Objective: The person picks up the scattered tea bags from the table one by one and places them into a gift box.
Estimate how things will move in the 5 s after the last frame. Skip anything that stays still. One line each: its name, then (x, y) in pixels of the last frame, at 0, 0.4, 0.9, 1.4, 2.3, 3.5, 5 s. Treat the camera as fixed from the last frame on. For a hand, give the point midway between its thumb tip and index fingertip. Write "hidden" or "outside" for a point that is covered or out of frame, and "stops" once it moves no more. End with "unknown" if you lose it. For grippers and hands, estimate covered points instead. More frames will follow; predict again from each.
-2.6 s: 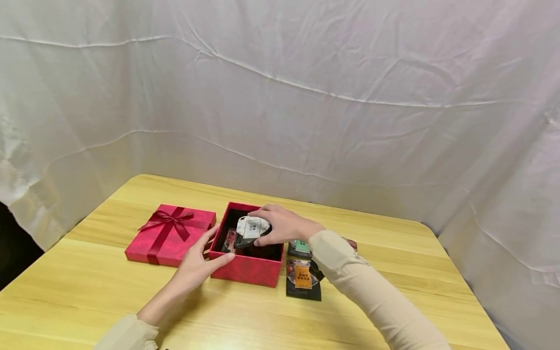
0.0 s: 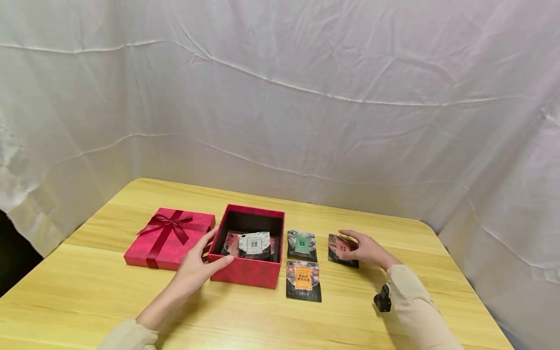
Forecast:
tea bag with pink label: (343, 250) (343, 250) (343, 250) (343, 250) (340, 252) (332, 250) (312, 231)
right hand: (340, 243) (344, 249) (344, 252) (342, 251) (340, 252) (333, 251) (313, 233)

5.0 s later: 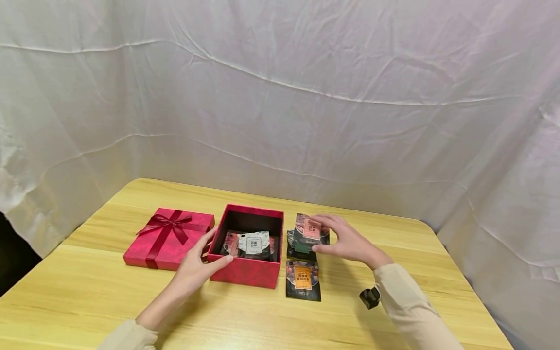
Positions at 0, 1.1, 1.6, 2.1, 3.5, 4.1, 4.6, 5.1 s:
tea bag with pink label: (312, 230) (285, 223) (275, 225) (264, 227) (245, 235) (245, 249) stops
right hand: (312, 233) (285, 225) (274, 226) (265, 228) (243, 235) (245, 232) (259, 226) (284, 228)

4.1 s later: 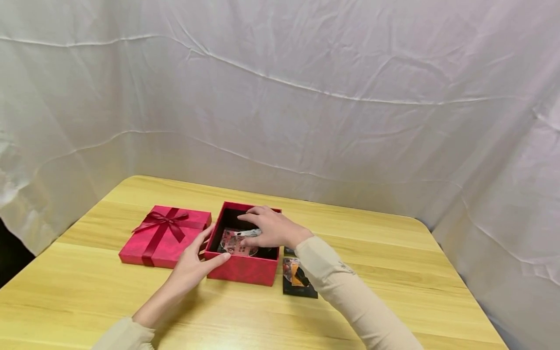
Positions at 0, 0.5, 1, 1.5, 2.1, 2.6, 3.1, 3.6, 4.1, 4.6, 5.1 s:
tea bag with orange label: (298, 277) (298, 277) (298, 277) (298, 277) (298, 277) (300, 277) (300, 278) (301, 274) (304, 267) (305, 261) (306, 249)
right hand: (242, 230) (256, 225) (281, 226) (297, 244) (303, 266) (307, 276) (305, 280) (306, 276) (308, 270) (309, 263) (312, 252)

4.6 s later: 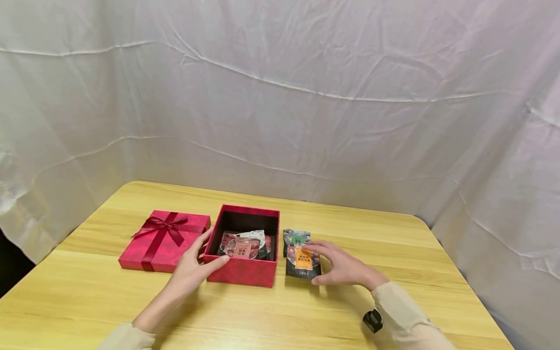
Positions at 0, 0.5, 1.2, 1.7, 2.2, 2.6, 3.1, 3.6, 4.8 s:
tea bag with orange label: (304, 262) (305, 249) (298, 233) (282, 226) (270, 223) (260, 224) (250, 228) (244, 232) (244, 249)
right hand: (308, 263) (311, 252) (303, 235) (288, 228) (274, 224) (265, 224) (254, 228) (247, 231) (250, 231)

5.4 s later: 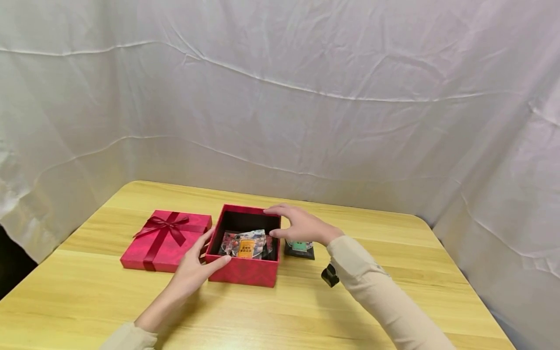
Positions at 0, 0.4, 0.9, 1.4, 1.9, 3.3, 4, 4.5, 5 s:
tea bag with green label: (299, 249) (299, 249) (299, 249) (299, 243) (299, 243) (303, 243) (304, 247) (306, 246) (310, 244)
right hand: (268, 222) (286, 221) (296, 232) (301, 241) (303, 243) (306, 243) (308, 246) (310, 247) (314, 245)

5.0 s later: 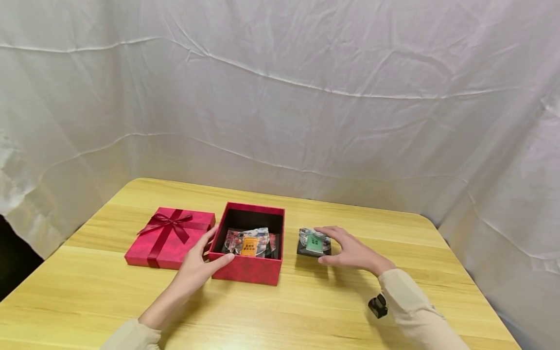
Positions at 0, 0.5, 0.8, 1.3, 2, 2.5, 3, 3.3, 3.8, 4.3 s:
tea bag with green label: (314, 243) (311, 238) (308, 232) (296, 227) (280, 225) (275, 225) (270, 228) (263, 232) (255, 233) (256, 244)
right hand: (318, 244) (316, 238) (313, 234) (300, 228) (284, 225) (278, 225) (272, 228) (265, 231) (256, 231) unknown

